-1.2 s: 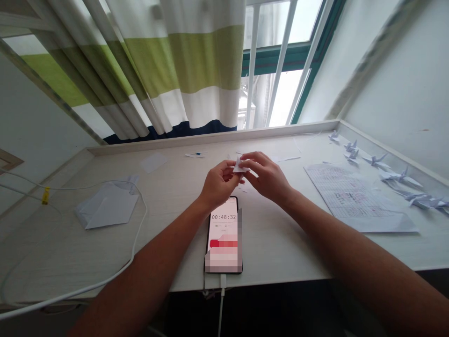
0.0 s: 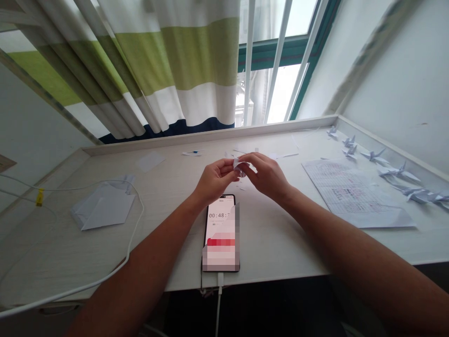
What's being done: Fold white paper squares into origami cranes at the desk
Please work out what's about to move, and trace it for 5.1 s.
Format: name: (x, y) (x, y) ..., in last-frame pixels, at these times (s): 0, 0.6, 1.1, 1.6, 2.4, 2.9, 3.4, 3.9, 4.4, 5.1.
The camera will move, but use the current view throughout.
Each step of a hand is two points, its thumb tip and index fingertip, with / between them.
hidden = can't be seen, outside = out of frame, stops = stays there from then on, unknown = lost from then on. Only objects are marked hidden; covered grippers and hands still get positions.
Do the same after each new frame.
small folded white origami paper: (237, 166) (235, 166) (235, 164) (235, 166) (235, 166) (232, 164) (231, 164) (227, 161) (234, 159) (236, 163)
left hand: (243, 171)/(242, 163) (238, 166)/(238, 166) (236, 165)/(237, 163) (235, 163)/(235, 165) (235, 166)/(233, 166) (233, 164)/(233, 163) (231, 162)/(224, 162) (228, 160)/(220, 158) (228, 159)/(232, 158) (234, 169)/(233, 164)
right hand: (240, 164)/(238, 165) (236, 168)/(236, 163) (236, 166)/(235, 161) (236, 164)/(237, 165) (237, 164)/(236, 164) (229, 167)/(234, 164) (230, 166)/(233, 163) (233, 173)/(227, 168) (242, 161)/(238, 160) (242, 163)/(243, 161)

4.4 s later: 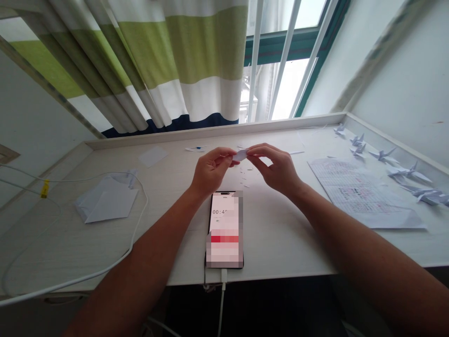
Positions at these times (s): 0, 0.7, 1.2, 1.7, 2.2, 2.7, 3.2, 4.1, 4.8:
small folded white origami paper: (240, 155) (242, 159) (243, 158) (242, 155) (245, 156) (245, 157) (245, 159) (243, 164) (244, 165)
left hand: (234, 155)/(237, 154) (239, 165)/(238, 161) (239, 166)/(236, 164) (238, 163)/(236, 164) (243, 164)/(238, 164) (249, 164)/(239, 159) (249, 168)/(243, 165) (245, 159)/(245, 165) (253, 167)/(246, 168)
right hand: (249, 157)/(244, 156) (248, 160)/(249, 158) (249, 159)/(252, 154) (245, 159)/(242, 155) (241, 161)/(243, 166) (241, 162)/(244, 165) (242, 160)/(248, 167) (245, 157)/(247, 157) (240, 164)/(243, 162)

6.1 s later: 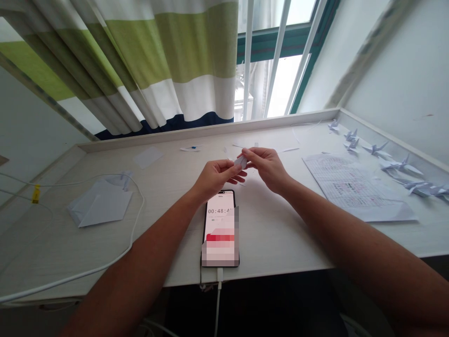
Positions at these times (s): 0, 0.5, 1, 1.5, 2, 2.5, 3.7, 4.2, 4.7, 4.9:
small folded white origami paper: (241, 162) (238, 167) (233, 164) (225, 170) stops
left hand: (245, 165)/(245, 169) (243, 168)/(240, 177) (232, 167)/(229, 163) (224, 170)/(226, 171) (224, 174)/(224, 176) (223, 172)/(224, 176) (222, 170)/(221, 174) stops
right hand: (242, 148)/(239, 161) (236, 158)/(239, 167) (238, 161)/(239, 163) (230, 174)/(226, 175) (225, 173)/(224, 176) (226, 171)/(225, 176) (227, 170)/(226, 174) (228, 170)/(226, 172) (228, 168)/(226, 169) (225, 168)/(227, 169)

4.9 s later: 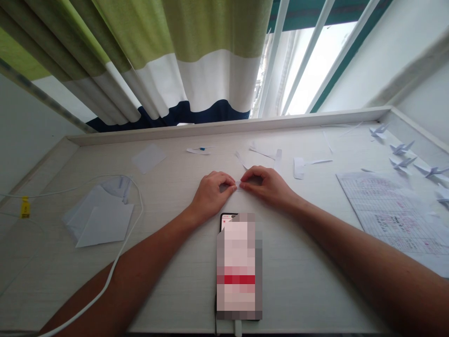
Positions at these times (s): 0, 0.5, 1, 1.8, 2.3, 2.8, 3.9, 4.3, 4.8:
left hand: (234, 185)/(236, 188) (234, 186)/(235, 187) (226, 180)/(228, 182) (231, 184)/(237, 186) (232, 185)/(239, 186) (224, 182)/(235, 186) (231, 185)/(232, 187) stops
right hand: (241, 182)/(243, 184) (241, 183)/(244, 184) (246, 185)/(235, 186) (246, 188)/(236, 187) stops

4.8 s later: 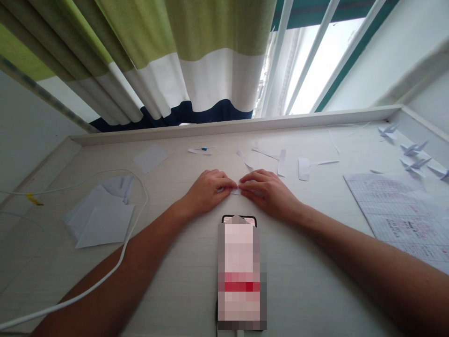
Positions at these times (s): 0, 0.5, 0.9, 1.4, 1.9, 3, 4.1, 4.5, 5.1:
left hand: (232, 187)/(237, 190) (229, 186)/(236, 191) (231, 189)/(237, 190) (231, 189)/(232, 186) (238, 194)/(235, 197) (238, 190)/(236, 179) (238, 189)/(238, 181) (237, 188)/(238, 181) (236, 187)/(237, 186)

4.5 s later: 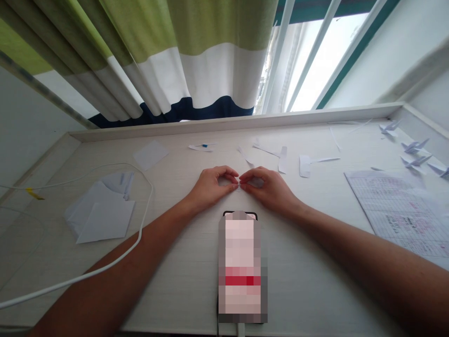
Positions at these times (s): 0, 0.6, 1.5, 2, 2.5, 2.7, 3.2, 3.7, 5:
right hand: (245, 182)/(240, 182) (244, 183)/(240, 183) (244, 185)/(240, 187) (246, 192)/(237, 190) (247, 186)/(241, 177) stops

